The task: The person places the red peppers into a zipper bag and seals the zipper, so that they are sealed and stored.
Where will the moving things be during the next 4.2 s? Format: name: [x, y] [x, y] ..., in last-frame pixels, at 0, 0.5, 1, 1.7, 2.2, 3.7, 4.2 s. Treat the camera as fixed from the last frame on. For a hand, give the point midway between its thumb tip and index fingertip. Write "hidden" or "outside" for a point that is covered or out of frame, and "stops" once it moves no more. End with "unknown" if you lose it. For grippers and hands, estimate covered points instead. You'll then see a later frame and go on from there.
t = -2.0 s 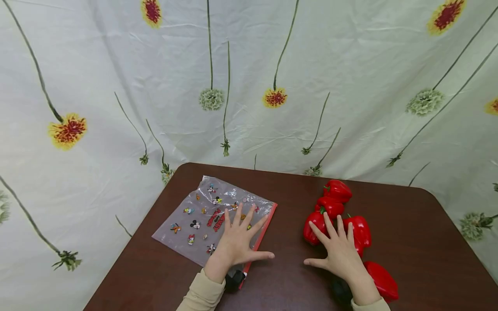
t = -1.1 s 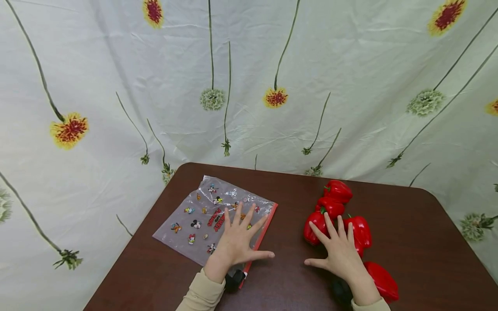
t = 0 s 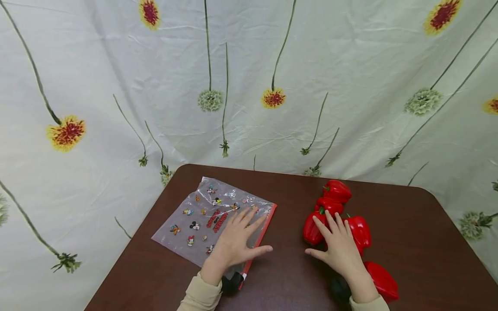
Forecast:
red bell pepper: [314, 229] [314, 229] [314, 229] [316, 227] [314, 227] [301, 226] [293, 229]
left hand: [258, 230] [249, 240] [248, 245] [246, 247] [245, 246] [243, 243] [245, 241]
right hand: [300, 234] [299, 228] [302, 226] [304, 226] [302, 226] [293, 226] [286, 230]

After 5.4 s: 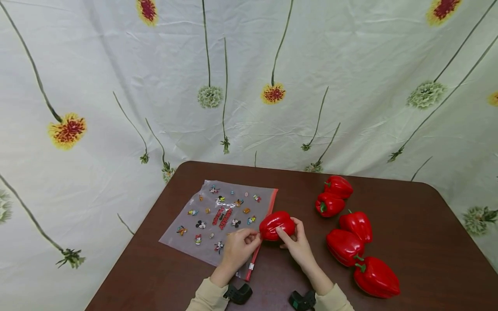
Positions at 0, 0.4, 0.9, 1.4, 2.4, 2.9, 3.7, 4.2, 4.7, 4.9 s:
clear cartoon-print zipper bag: [222, 222] [219, 221] [219, 217] [224, 213] stops
red bell pepper: [277, 227] [275, 227] [268, 225] [266, 225] [258, 227] [247, 224] [242, 219] stops
left hand: [249, 235] [246, 231] [243, 226] [247, 220] stops
right hand: [274, 222] [271, 223] [269, 222] [268, 224] [260, 230] [256, 233] [266, 229] [290, 225] [316, 224] [327, 225]

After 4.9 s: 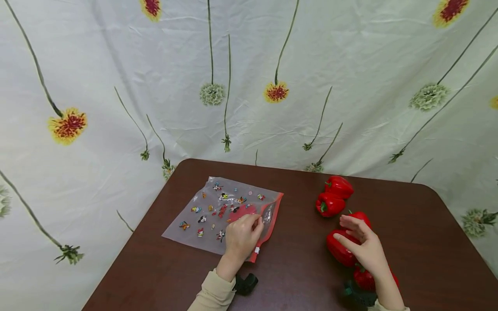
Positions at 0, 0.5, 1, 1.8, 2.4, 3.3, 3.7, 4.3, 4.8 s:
red bell pepper: [243, 218] [243, 218] [243, 218] [243, 218] [243, 218] [243, 218] [243, 218] [239, 215] [231, 212]
red bell pepper: [345, 247] [345, 247] [345, 247] [341, 241] [307, 233] [281, 230] [274, 230] [270, 227] [260, 226]
right hand: [328, 225] [340, 231] [339, 237] [334, 233] [307, 226] [279, 224] [274, 223] [270, 224] [260, 225]

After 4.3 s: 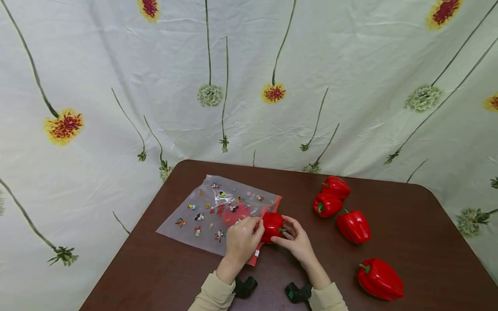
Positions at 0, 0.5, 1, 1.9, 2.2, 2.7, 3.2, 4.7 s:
red bell pepper: [237, 215] [228, 213] stops
red bell pepper: [268, 227] [258, 226] stops
red bell pepper: [353, 227] [353, 227] [353, 227] [353, 227] [353, 227] [353, 227] [353, 227] [342, 215]
right hand: [268, 224] [258, 225] [257, 227] [269, 222] [291, 213] [324, 208] [349, 211] [339, 208]

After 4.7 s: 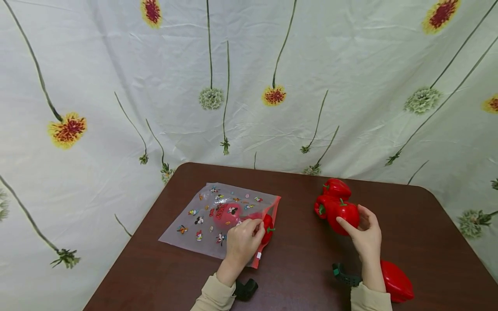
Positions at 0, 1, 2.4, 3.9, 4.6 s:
red bell pepper: [226, 213] [226, 213] [217, 211] [208, 206] [206, 204]
red bell pepper: [257, 229] [257, 229] [244, 225] [227, 220] [224, 219]
red bell pepper: [343, 217] [305, 222] [276, 230] [260, 230] [256, 233]
right hand: [340, 210] [301, 222] [271, 229] [257, 231] [255, 233]

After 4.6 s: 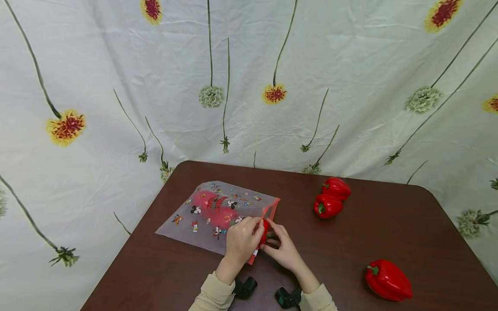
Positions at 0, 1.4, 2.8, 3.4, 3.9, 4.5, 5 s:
red bell pepper: [328, 206] [328, 206] [328, 206] [329, 206] [327, 208] [316, 211] [302, 218]
right hand: [255, 231] [280, 218] [326, 208] [324, 208] [320, 209] [311, 210] [298, 216]

